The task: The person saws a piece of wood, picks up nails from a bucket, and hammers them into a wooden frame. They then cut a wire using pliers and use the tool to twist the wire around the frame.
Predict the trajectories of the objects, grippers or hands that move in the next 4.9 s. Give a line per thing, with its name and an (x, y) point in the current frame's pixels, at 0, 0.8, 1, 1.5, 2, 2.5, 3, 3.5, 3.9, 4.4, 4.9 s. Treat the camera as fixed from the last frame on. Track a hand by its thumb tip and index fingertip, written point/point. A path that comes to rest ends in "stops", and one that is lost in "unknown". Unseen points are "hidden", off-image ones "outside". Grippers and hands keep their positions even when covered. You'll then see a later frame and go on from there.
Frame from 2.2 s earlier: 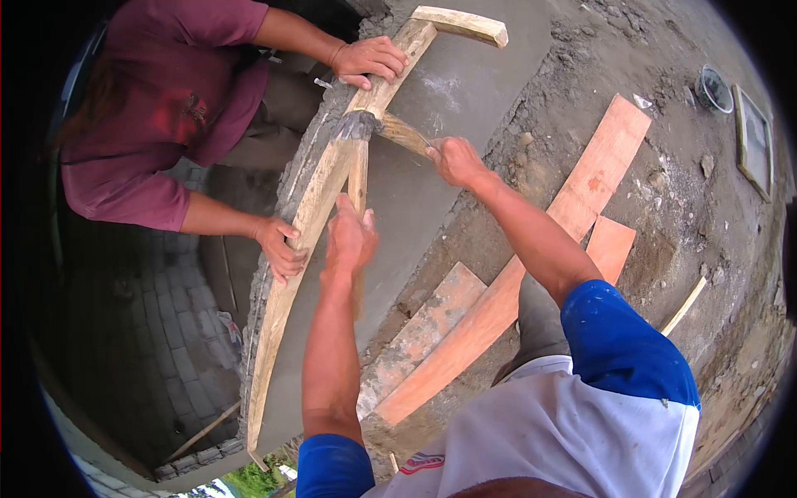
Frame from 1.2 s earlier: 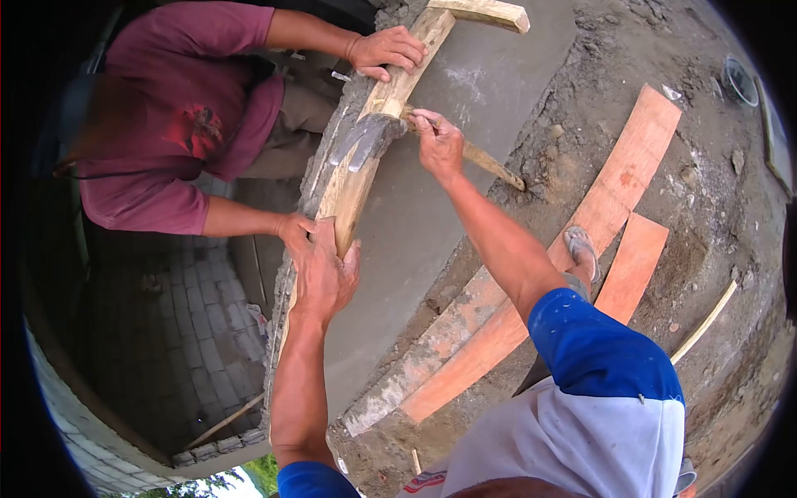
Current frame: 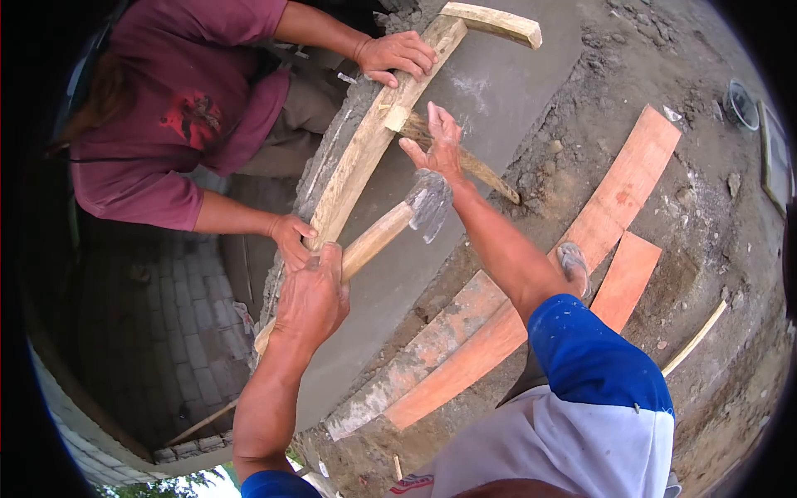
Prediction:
claw hammer with wooden handle: (380, 234) (302, 151) (312, 124) (394, 168) (426, 161) (413, 155) (405, 130) (387, 137) (436, 144) (422, 28) (282, 66)
left hand: (337, 280)/(331, 259) (276, 193)/(275, 170) (279, 162)/(283, 133) (348, 178)/(359, 151) (381, 162)/(408, 139) (379, 161)/(399, 129) (355, 132)/(359, 108) (349, 140)/(359, 117) (369, 148)/(375, 126) (378, 156)/(374, 129) (358, 132)/(364, 83)
right hand: (409, 137)/(427, 108) (406, 136)/(426, 114) (415, 128)/(423, 114) (420, 147)/(442, 130) stops

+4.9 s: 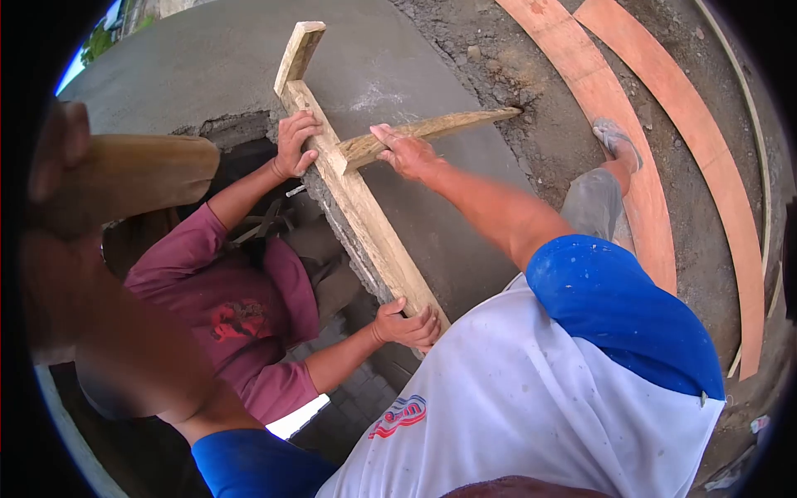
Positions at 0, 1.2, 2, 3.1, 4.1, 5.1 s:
claw hammer with wooden handle: (118, 174) (234, 111) (275, 165) (295, 186) (435, 346) (484, 322)
left hand: (189, 156)/(172, 142) (255, 225)/(247, 210) (246, 245)/(238, 229) (252, 241)/(248, 235) (455, 395)/(450, 383) (504, 331)/(495, 324)
right hand: (381, 154)/(374, 128) (382, 155)/(376, 129) (382, 158)/(375, 131) (378, 162)/(372, 133) (376, 200)/(390, 182) (592, 115)/(595, 102)

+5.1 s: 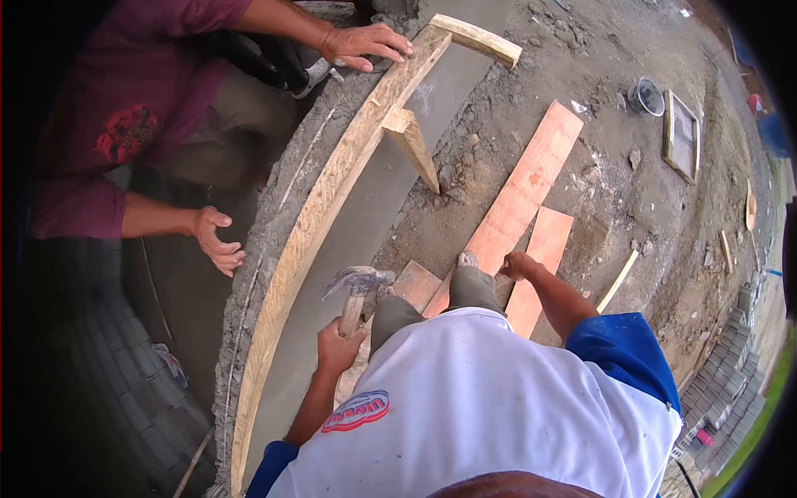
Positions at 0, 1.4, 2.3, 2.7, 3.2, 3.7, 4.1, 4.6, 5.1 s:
claw hammer with wooden handle: (351, 317) (461, 358) (602, 358) (618, 358) (611, 390) (613, 437) (626, 438) (636, 401) (616, 424)
left hand: (366, 336)/(355, 324) (467, 375)/(463, 372) (600, 372)/(599, 369) (612, 369)/(613, 366) (605, 399)/(606, 395) (610, 446)/(611, 441) (622, 446)/(622, 441) (631, 408)/(631, 408) (582, 449)/(584, 451)
right hand: (500, 272)/(507, 268) (594, 358)/(593, 357) (611, 399)/(609, 401) (570, 441)/(567, 442) (575, 445)/(571, 447) (567, 466)/(563, 467) (595, 462)/(593, 461) (635, 425)/(634, 423) (633, 408)/(631, 409)

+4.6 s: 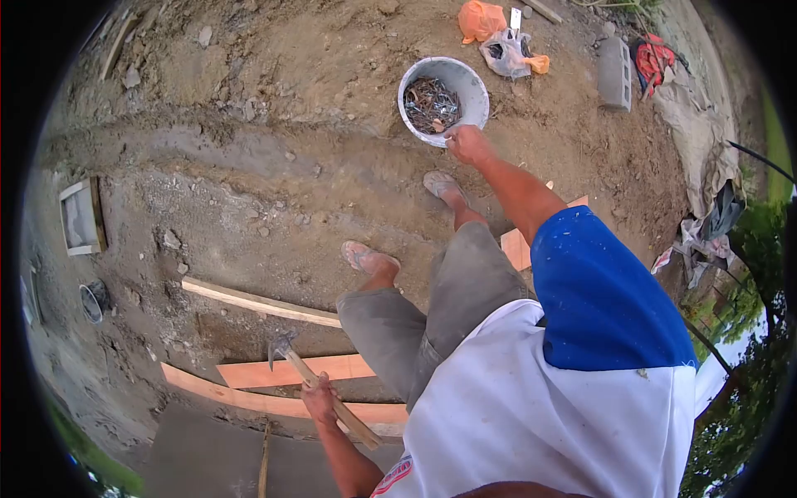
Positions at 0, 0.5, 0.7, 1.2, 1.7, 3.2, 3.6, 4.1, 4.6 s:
claw hammer with wooden handle: (308, 376) (369, 391) (392, 395) (444, 401) outside outside outside outside outside
small bunch of metal nails: hidden hidden hidden (370, 200) (344, 464) outside outside outside outside
left hand: (327, 375)/(325, 382) (449, 386)/(449, 392) (459, 388)/(458, 394) (459, 393)/(464, 398) outside outside outside outside outside
right hand: (450, 143)/(447, 138) (421, 115)/(423, 117) (422, 97)/(424, 99) (347, 197)/(351, 198) (348, 466)/(341, 461) outside outside outside outside

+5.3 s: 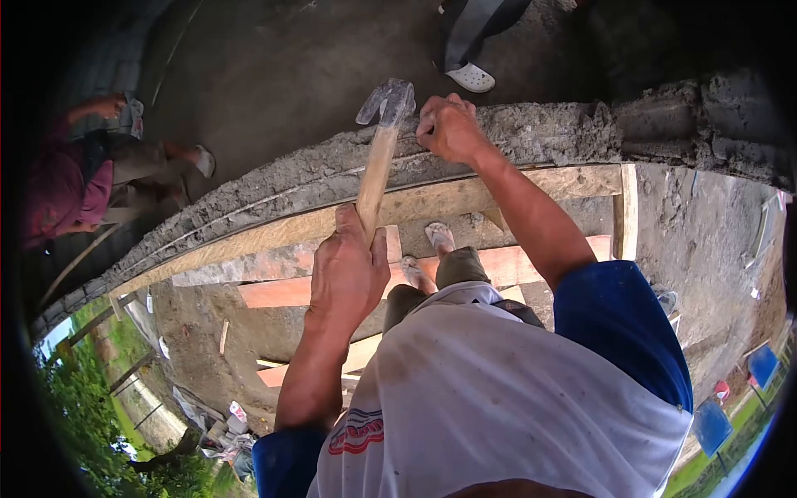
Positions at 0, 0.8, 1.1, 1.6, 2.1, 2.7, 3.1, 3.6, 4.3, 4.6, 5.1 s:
claw hammer with wooden handle: (376, 177) (374, 179) (350, 203) (340, 265) (370, 262) (467, 237) (473, 234) (446, 225) (492, 237) (468, 234) (454, 239)
small bunch of metal nails: (428, 127) (428, 127) (452, 139) (498, 164) (547, 195) (522, 188) (520, 192) hidden hidden hidden hidden
left hand: (377, 234)/(353, 218) (369, 231)/(351, 212) (353, 251)/(336, 236) (351, 292)/(342, 284) (376, 300)/(366, 284) (442, 277)/(434, 246) (447, 269)/(439, 237) (444, 291)/(429, 252) (464, 295)/(458, 258) (443, 258)/(441, 233) (446, 262)/(443, 244)
right hand: (425, 138)/(425, 135) (425, 139)/(426, 137) (427, 138)/(424, 137) (408, 137)/(411, 133) (545, 197)/(541, 190) (516, 196)/(517, 192) (516, 194)/(518, 189) (510, 240)/(551, 185) (516, 239)/(550, 186) unknown

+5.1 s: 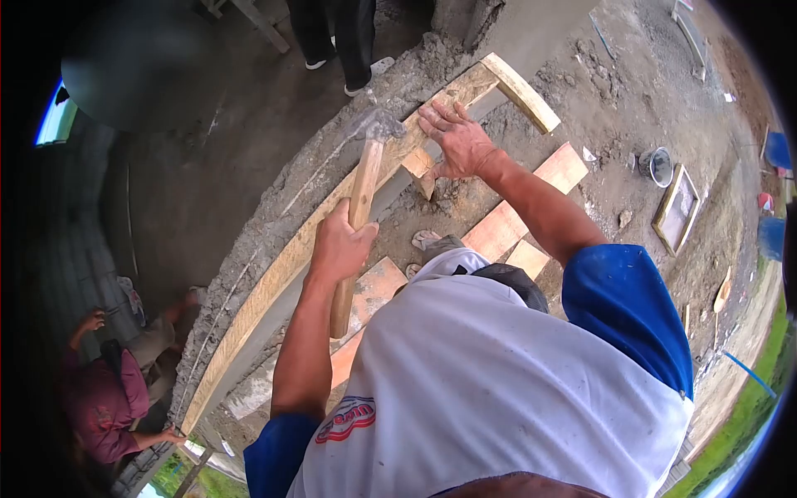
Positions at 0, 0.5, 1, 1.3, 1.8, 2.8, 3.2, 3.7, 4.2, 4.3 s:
claw hammer with wooden handle: (361, 202) (317, 194) (366, 209) (307, 302) (381, 408) (501, 389) (509, 402) (536, 404) (516, 441) (507, 451)
left hand: (365, 222)/(358, 212) (350, 218)/(342, 201) (370, 228)/(352, 203) (333, 322)/(322, 314) (395, 409)/(387, 408) (511, 389)/(514, 391) (519, 396)/(524, 396) (540, 398)/(546, 395) (509, 438)/(513, 434) (496, 448)/(502, 444)
right hand: (431, 175)/(424, 117) (430, 177)/(423, 118) (430, 179)/(424, 118) (419, 170)/(413, 121) (364, 149)/(363, 145) (356, 321)/(355, 316) (426, 262)/(428, 256) (389, 391)/(389, 384) (381, 409)/(379, 407) (380, 419)/(378, 416)

